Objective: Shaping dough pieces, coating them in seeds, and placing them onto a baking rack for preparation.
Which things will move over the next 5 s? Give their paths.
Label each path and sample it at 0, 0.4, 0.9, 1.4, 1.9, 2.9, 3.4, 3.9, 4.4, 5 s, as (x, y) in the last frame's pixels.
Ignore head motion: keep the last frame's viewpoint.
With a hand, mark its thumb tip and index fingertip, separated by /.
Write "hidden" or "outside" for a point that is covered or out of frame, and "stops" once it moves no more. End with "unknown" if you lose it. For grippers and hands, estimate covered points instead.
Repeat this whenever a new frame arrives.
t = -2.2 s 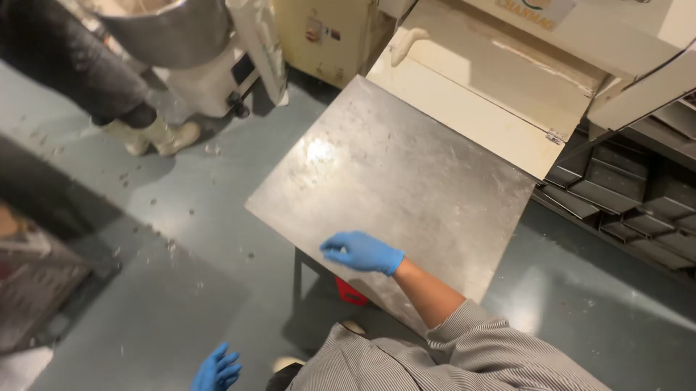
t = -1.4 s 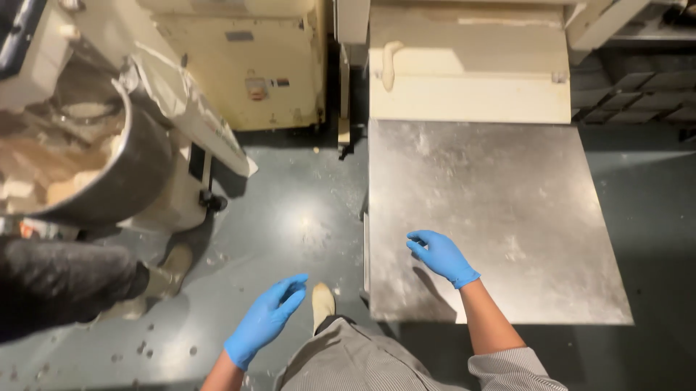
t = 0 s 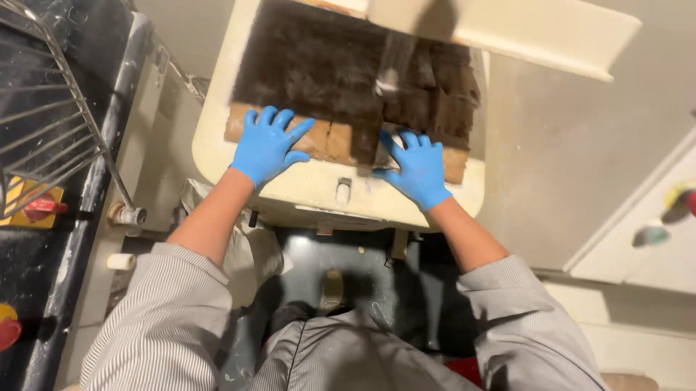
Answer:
brown dough strip with a floury band: (348, 144) (340, 144) (334, 149) (345, 162) outside outside stops
flour-dusted brown dough strip: (353, 103) (353, 103) (353, 103) (353, 103) (353, 103) (353, 103) (344, 100) (346, 96) (346, 92) (488, 256)
left hand: (308, 159)/(309, 121) (301, 150)/(306, 111) (315, 157)/(319, 139) (326, 182)/(321, 173) outside/(583, 388) (428, 267)/(434, 243) (276, 74)/(253, 63) (290, 77)/(296, 65) (301, 62)/(319, 60) (382, 194)/(423, 192)
right hand: (375, 172)/(382, 134) (361, 178)/(360, 134) (352, 161)/(363, 152) (378, 194)/(382, 181) outside (465, 299)/(471, 278) (436, 111)/(455, 107) (424, 93)/(416, 84) (389, 113)/(391, 97) (547, 290)/(518, 251)

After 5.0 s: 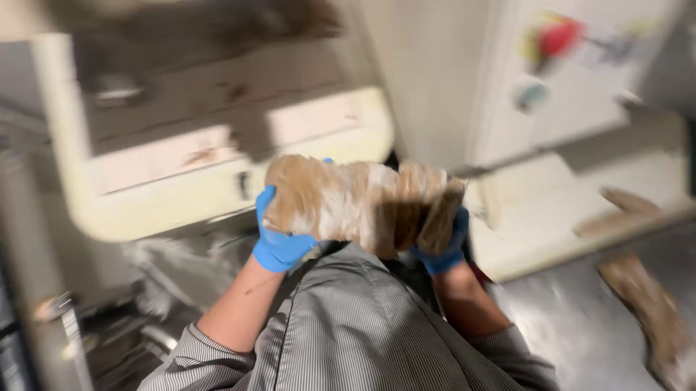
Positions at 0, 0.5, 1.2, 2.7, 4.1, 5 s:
flour-dusted brown dough strip: (361, 206) (594, 332) (581, 316) stops
dimpled brown dough strip: (207, 33) (207, 33) (207, 33) (188, 177) (600, 359) (600, 359)
left hand: (266, 183)/(312, 158) (586, 276)/(609, 294) (365, 185)/(363, 178) (147, 198)/(162, 181) (478, 239)/(488, 216) (148, 64)/(125, 41)
right hand: (465, 198)/(431, 170) outside/(643, 375) (440, 218)/(441, 209) (243, 162)/(245, 150) (516, 279)/(519, 277) outside

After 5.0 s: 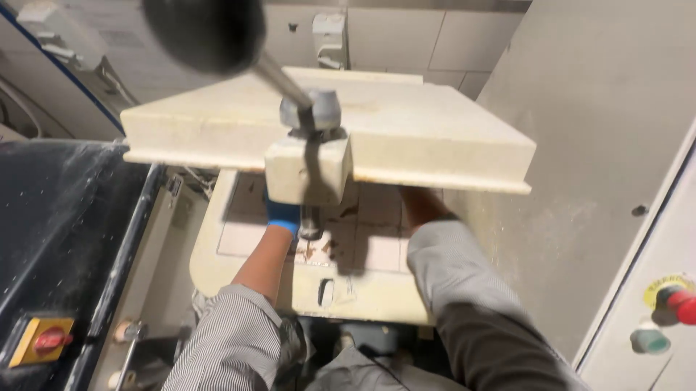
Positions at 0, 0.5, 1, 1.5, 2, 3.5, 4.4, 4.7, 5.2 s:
long brown dough strip: hidden hidden (476, 387) outside outside outside stops
left hand: (301, 174)/(296, 157) (273, 207)/(273, 194) (410, 359)/(422, 347) outside outside outside outside outside unknown
right hand: (374, 133)/(376, 117) (378, 184)/(379, 176) outside outside outside unknown

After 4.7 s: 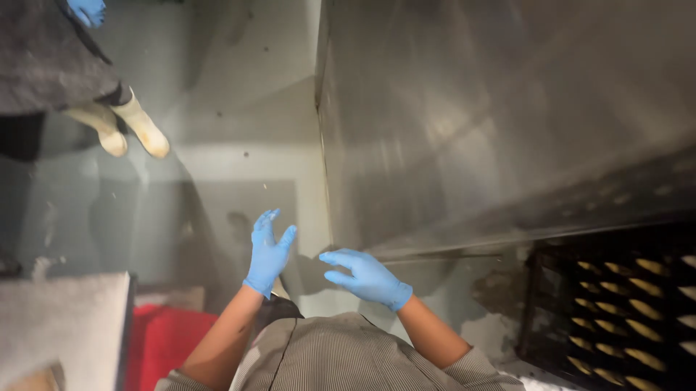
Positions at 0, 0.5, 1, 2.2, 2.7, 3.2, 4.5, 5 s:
left hand: (293, 230)/(276, 212) (290, 114)/(284, 95) (294, 11)/outside outside outside outside outside outside
right hand: (329, 277)/(323, 257) (312, 146)/(315, 135) (328, 67)/(333, 65) outside outside outside outside outside

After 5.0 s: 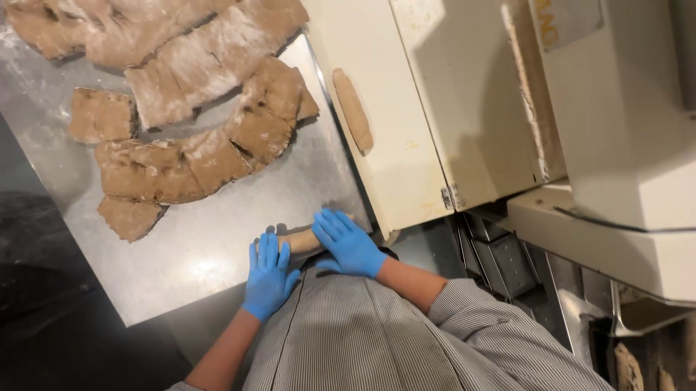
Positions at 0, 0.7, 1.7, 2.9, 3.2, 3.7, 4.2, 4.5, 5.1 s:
small brown dough log: (301, 241) (369, 250) (658, 282) outside outside outside outside outside hidden
left hand: (297, 266)/(284, 234) (351, 238)/(352, 227) (636, 272)/(646, 261) outside outside outside outside outside/(651, 377) (428, 374)/(426, 345)
right hand: (313, 260)/(312, 218) (472, 301)/(489, 281) outside outside outside outside outside (684, 345)/outside (438, 222)/(428, 212)

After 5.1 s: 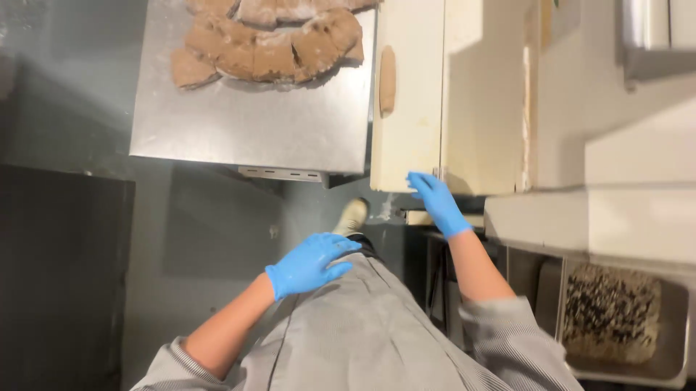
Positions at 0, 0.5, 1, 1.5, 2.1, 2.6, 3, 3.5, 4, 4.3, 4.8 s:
small brown dough log: (387, 80) (390, 91) (282, 100) (292, 114) (285, 112) (292, 128) (306, 134) (506, 369) (694, 344) (616, 319) (623, 315)
left hand: (349, 268)/(359, 247) (304, 180)/(307, 162) (282, 76)/(275, 77) (296, 122)/(260, 99) (293, 130)/(261, 96) (286, 161)/(287, 131) (321, 129)/(326, 128) (509, 328)/(523, 365) outside (605, 312)/(605, 300) (603, 309)/(621, 303)
right hand: (414, 178)/(409, 174) (383, 81)/(393, 96) (292, 87)/(302, 84) (304, 126)/(329, 99) (308, 115)/(331, 85) (304, 149)/(318, 121) (409, 160)/(421, 146) outside outside outside outside

